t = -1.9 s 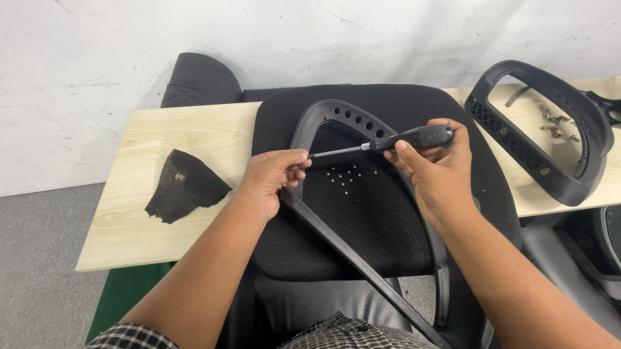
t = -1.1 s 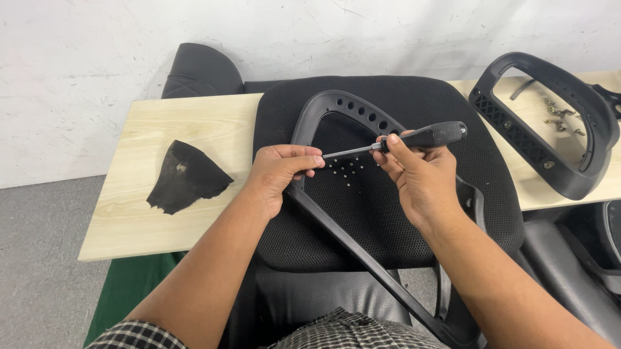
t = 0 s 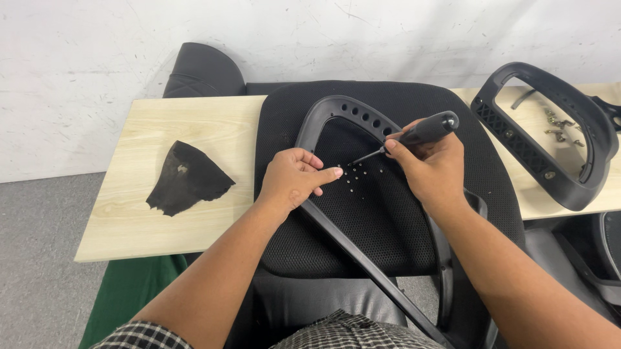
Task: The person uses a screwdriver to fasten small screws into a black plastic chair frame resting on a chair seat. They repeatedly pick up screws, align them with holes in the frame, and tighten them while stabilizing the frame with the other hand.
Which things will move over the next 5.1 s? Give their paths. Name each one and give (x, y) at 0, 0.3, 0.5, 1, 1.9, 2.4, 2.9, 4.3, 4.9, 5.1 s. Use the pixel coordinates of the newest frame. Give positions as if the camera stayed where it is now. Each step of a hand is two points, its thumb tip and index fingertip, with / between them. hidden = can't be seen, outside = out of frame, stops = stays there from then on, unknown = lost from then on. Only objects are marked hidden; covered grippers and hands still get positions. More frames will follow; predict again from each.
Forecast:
black-handled screwdriver: (406, 141) (405, 139) (403, 140) (428, 143) (421, 162) (420, 160) (430, 155) (419, 148) stops
small dark screw: (346, 166) (354, 168) (354, 168) (364, 167) hidden hidden (360, 171) (344, 168) (344, 161) (343, 160)
left hand: (339, 173)/(320, 170) (346, 168)/(325, 172) (336, 179)/(322, 172) (337, 194)/(328, 185) (352, 180)/(351, 176) (348, 175)/(353, 176) (343, 171)/(343, 174) (338, 172)/(340, 170) (340, 164)/(340, 163) (338, 164)/(338, 163)
right hand: (389, 143)/(401, 135) (392, 142)/(427, 115) (391, 138)/(427, 113) (425, 136)/(463, 120) (425, 153)/(453, 155) (424, 154)/(452, 153) (444, 147)/(461, 139) (464, 131)/(470, 125) (465, 133)/(472, 125) (462, 133)/(464, 126)

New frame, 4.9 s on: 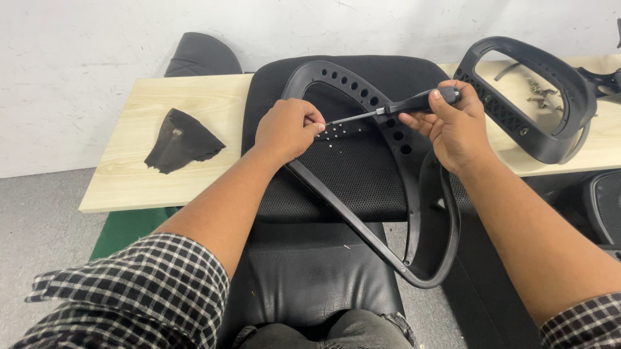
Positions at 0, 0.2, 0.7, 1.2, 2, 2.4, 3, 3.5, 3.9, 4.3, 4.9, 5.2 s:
small dark screw: (325, 124) (325, 124) (325, 120) (331, 121) (343, 140) (343, 140) (342, 140) (341, 141) (340, 140) (341, 139) (337, 133) (338, 133)
left hand: (321, 126)/(322, 127) (320, 127)/(320, 128) (322, 124)/(321, 125) (324, 135)/(317, 109) (329, 173)/(311, 145) stops
right hand: (435, 91)/(442, 84) (432, 91)/(435, 86) (425, 88)/(429, 93) (427, 90)/(439, 89) (424, 90)/(435, 91) (423, 90)/(434, 90) (421, 92)/(433, 89) (419, 93)/(431, 90) (412, 100)/(427, 96) (415, 99)/(428, 95) (416, 105)/(427, 93) (416, 114)/(431, 95)

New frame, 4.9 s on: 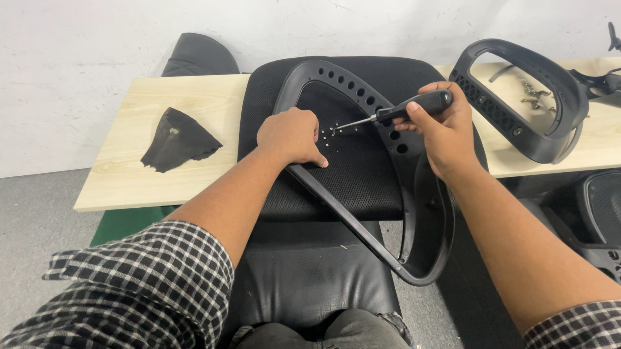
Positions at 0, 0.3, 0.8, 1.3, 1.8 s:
right hand: (412, 104)/(423, 93) (412, 114)/(427, 95) (412, 119)/(421, 99) stops

